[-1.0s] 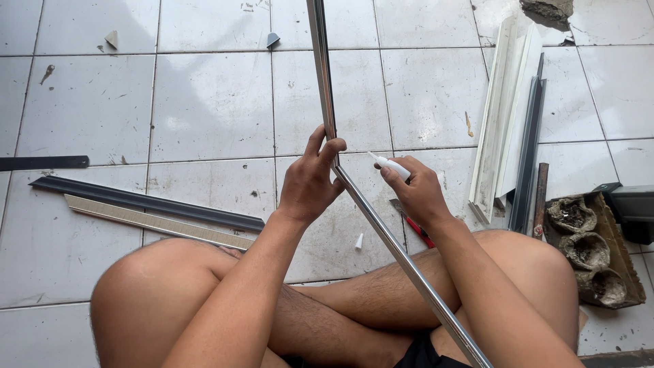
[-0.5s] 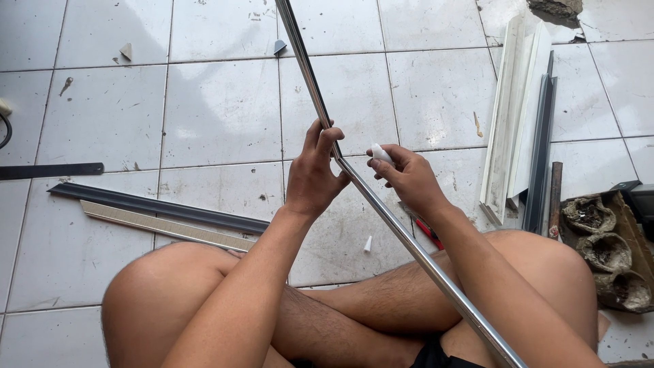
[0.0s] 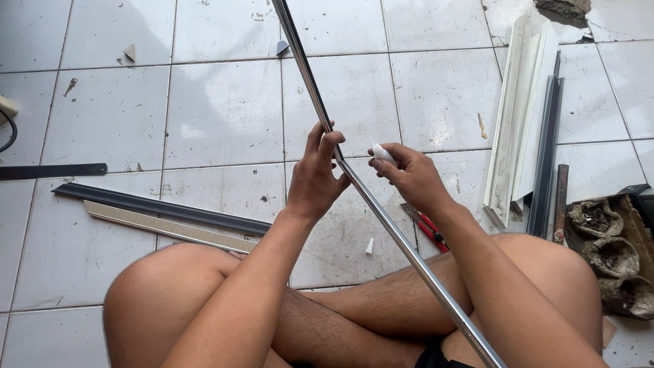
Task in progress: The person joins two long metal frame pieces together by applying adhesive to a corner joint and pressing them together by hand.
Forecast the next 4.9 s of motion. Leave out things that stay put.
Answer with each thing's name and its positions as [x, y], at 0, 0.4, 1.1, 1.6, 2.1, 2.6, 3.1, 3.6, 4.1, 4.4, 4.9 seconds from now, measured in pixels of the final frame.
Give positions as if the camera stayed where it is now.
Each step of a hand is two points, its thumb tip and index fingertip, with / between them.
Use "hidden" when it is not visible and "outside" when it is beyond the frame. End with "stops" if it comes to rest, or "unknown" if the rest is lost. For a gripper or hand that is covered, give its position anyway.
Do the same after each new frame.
L-shaped gray metal frame piece: [342, 164] [352, 166] [364, 160] [365, 161] [364, 161] [364, 161] [364, 161] [365, 156] [361, 158] [361, 158] [370, 161]
small white glue bottle: [383, 155] [387, 153] [400, 160] [399, 161] [398, 161] [401, 160] [403, 159] [417, 148] [425, 161] [422, 166] hidden
left hand: [347, 172]/[342, 139] [358, 187]/[345, 149] [377, 184]/[344, 147] [374, 183]/[344, 148] [373, 184]/[344, 148] [373, 184]/[344, 148] [373, 184]/[344, 147] [373, 181]/[341, 145] [372, 182]/[339, 149] [372, 180]/[340, 148] [374, 185]/[350, 154]
right hand: [374, 160]/[374, 150] [379, 158]/[379, 146] [389, 165]/[387, 159] [386, 165]/[386, 166] [386, 162]/[387, 167] [391, 160]/[391, 164] [392, 159]/[393, 163] [406, 145]/[402, 154] [421, 169]/[418, 155] [424, 177]/[421, 153] [376, 144]/[382, 132]

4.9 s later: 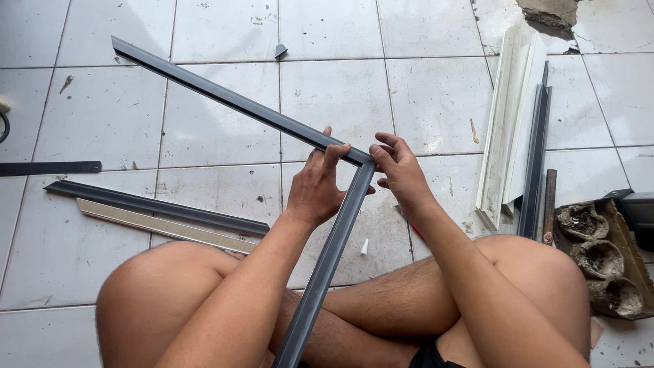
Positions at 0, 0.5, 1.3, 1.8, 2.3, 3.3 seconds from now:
L-shaped gray metal frame piece: [366, 162] [365, 158] [342, 177] [356, 171] [354, 163] [334, 168]
left hand: [370, 186]/[347, 154] [370, 180]/[344, 148] [355, 166]/[327, 142] [322, 153]/[311, 150] [318, 148]/[291, 153] [223, 107]/[270, 109]
right hand: [372, 145]/[378, 135] [391, 141]/[387, 144] [362, 162]/[354, 164] [369, 151]/[359, 160] [356, 159]/[350, 174] [306, 206]/[308, 212]

